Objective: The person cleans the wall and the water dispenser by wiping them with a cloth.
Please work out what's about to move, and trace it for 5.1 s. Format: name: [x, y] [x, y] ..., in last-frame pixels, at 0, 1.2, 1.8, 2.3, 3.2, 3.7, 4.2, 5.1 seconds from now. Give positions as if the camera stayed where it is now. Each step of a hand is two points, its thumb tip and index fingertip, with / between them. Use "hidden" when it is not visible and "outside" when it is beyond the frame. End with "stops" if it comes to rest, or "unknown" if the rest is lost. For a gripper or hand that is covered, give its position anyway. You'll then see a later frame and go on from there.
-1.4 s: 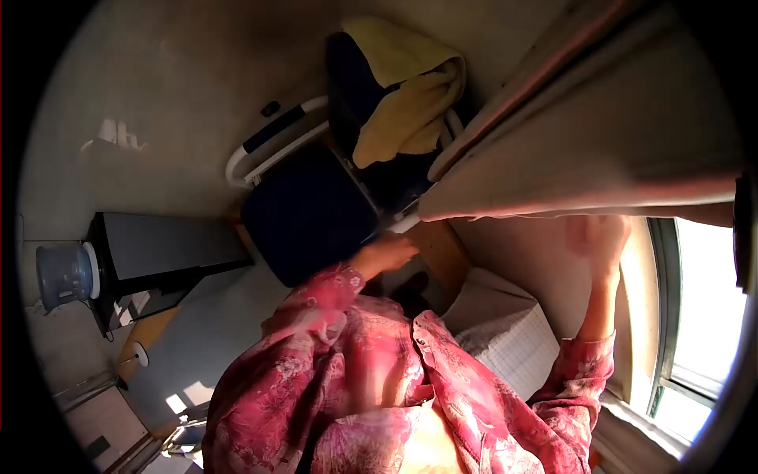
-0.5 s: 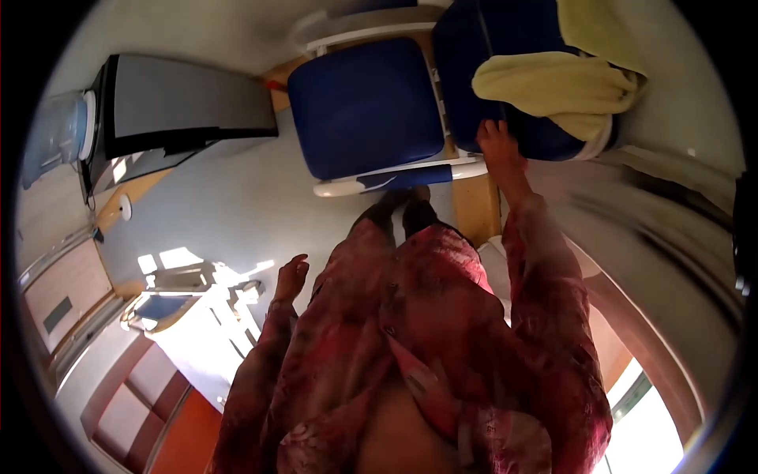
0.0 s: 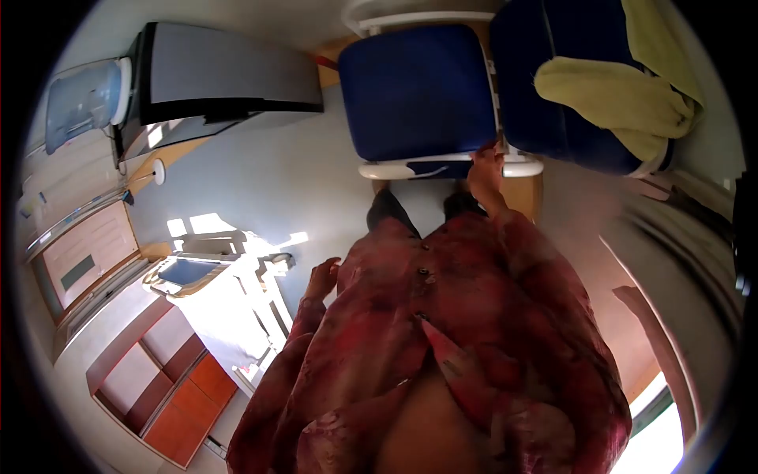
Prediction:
red cleaning cloth: [487, 154] [389, 159] [348, 142] hidden hidden hidden [131, 19] [219, 24]
left hand: [336, 265]/[338, 258] [141, 98]/[136, 81] [143, 97]/[136, 81] [134, 94]/[126, 77] [128, 90]/[120, 76] [125, 92]/[115, 80] [130, 137]/[123, 133] [362, 160]/[369, 174]
right hand: [476, 167]/[475, 153] [381, 171]/[371, 161] [344, 138]/[340, 124] unknown

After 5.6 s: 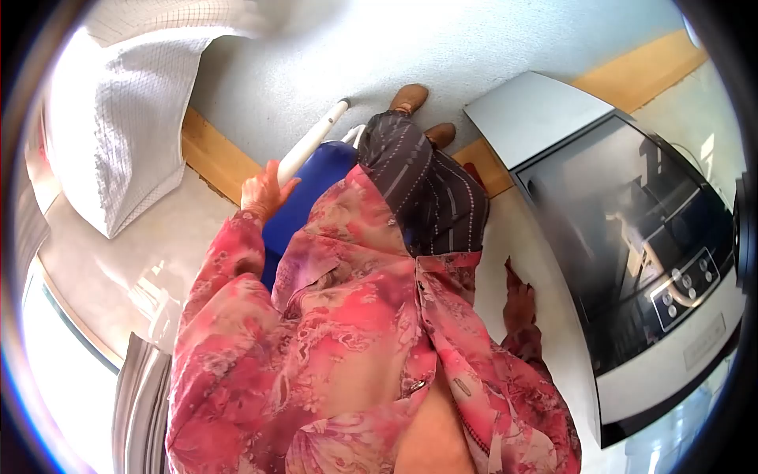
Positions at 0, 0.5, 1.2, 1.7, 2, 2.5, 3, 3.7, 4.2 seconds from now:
red cleaning cloth: [514, 280] [510, 249] [560, 269] [530, 215] [608, 376] [597, 361] [619, 408] [579, 284] [610, 380]
left hand: [295, 179]/[275, 165] [281, 179]/[271, 168] [287, 161]/[276, 160] [389, 158]/[399, 138] [404, 157]/[409, 144] [405, 156]/[406, 144] [406, 154]/[407, 142] [401, 148]/[402, 139] [404, 145]/[405, 136]
right hand: [513, 297]/[513, 290] [506, 266]/[507, 259] [574, 285]/[580, 282] [530, 219]/[534, 221] [600, 369]/[601, 386] [586, 349]/[591, 369] [624, 408]/[633, 408] [570, 292]/[573, 292] [600, 372]/[609, 378]

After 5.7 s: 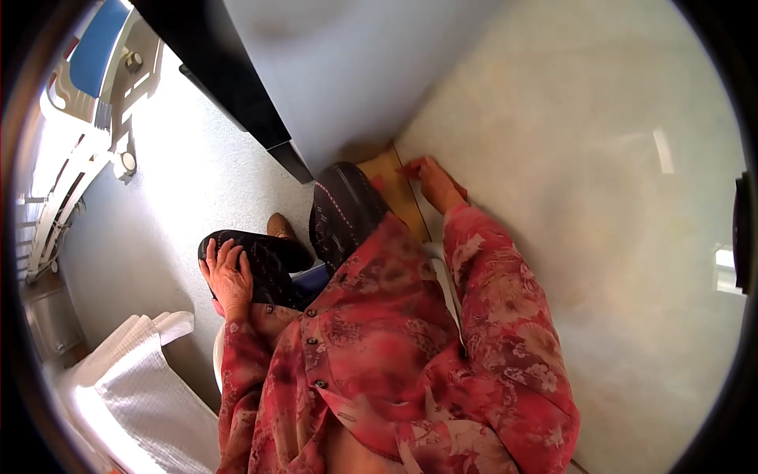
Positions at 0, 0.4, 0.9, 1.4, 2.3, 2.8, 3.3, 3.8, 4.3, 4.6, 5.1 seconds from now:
red cleaning cloth: [412, 171] [446, 219] [449, 188] [468, 206] [620, 329] hidden hidden [732, 195] hidden hidden [381, 16]
left hand: [242, 253]/[240, 248] [242, 250]/[240, 246] [254, 231]/[252, 224] [471, 227]/[477, 227] [612, 336]/[613, 340] unknown
right hand: [420, 184]/[415, 177] [440, 231]/[441, 230] [463, 207]/[457, 195] [464, 254]/[487, 228] [468, 294]/[484, 278] [474, 307]/[487, 292] [470, 305]/[482, 289] [466, 296]/[480, 277] [459, 290]/[475, 273] [456, 290]/[474, 271] [460, 291]/[478, 276]

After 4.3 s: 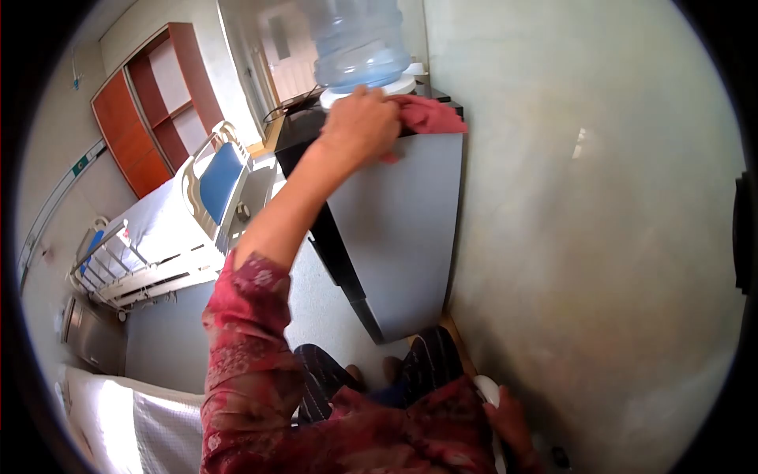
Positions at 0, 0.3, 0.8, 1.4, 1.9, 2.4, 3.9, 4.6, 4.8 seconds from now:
red cleaning cloth: [417, 117] [346, 129] [400, 230] [451, 205] [308, 120] [300, 211] [316, 223] [329, 292] [325, 295]
left hand: [388, 120]/[382, 117] [318, 134]/[316, 131] [388, 235]/[399, 226] [438, 209]/[453, 201] [292, 142]/[291, 123] [302, 237]/[287, 220] [314, 224]/[316, 221] [333, 299]/[335, 296] [330, 301]/[331, 298]
right hand: [485, 406]/[500, 393] [483, 407]/[500, 392] [485, 406]/[502, 395] [486, 408]/[503, 392] [482, 405]/[499, 388] [472, 406]/[487, 389] [462, 404]/[475, 387] stops

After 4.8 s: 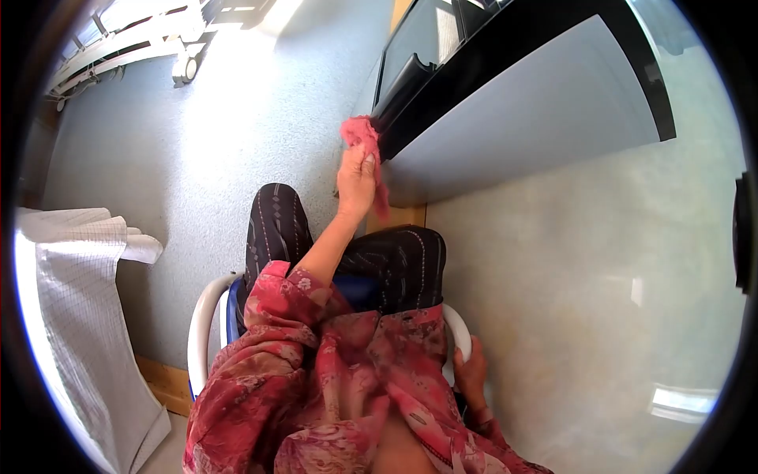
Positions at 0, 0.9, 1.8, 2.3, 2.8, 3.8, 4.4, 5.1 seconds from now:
red cleaning cloth: [362, 142] [372, 56] [358, 158] [614, 73] [485, 172] [562, 185] [693, 185] [634, 167]
left hand: [367, 155]/[368, 150] [370, 69]/[368, 63] [365, 167]/[360, 164] [589, 96]/[610, 90] [469, 174]/[485, 169] [557, 191]/[563, 188] [681, 178]/[691, 185] [622, 161]/[635, 162]
right hand: [456, 350]/[470, 336] [452, 350]/[465, 337] [458, 352]/[475, 337] [465, 357]/[484, 343] [475, 359]/[492, 345] [477, 365]/[492, 351] [476, 366]/[489, 356] [482, 368]/[495, 357]

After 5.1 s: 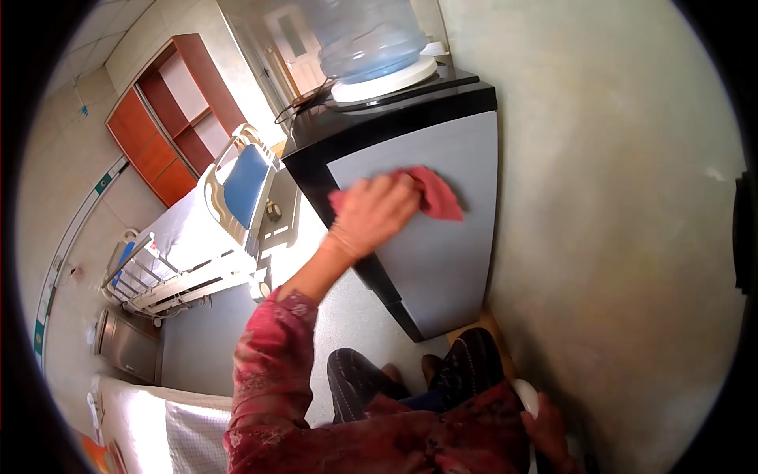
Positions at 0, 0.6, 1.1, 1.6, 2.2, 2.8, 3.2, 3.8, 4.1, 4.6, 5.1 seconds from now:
red cleaning cloth: [417, 193] [423, 112] [537, 110] [534, 257] [603, 101] [646, 319] hidden hidden [633, 370] [658, 456] hidden
left hand: [398, 207]/[411, 192] [395, 125]/[406, 106] [530, 113]/[529, 92] [533, 248]/[526, 238] [612, 115]/[589, 87] [651, 381]/[660, 372] unknown
right hand: [522, 415]/[538, 400] [522, 414]/[538, 403] [524, 413]/[541, 401] [528, 412]/[545, 398] [528, 416]/[545, 402] [528, 417]/[546, 405] [529, 418]/[547, 405] [549, 429]/[565, 418] [552, 430]/[564, 425] [541, 422]/[558, 407] [527, 415]/[544, 393]

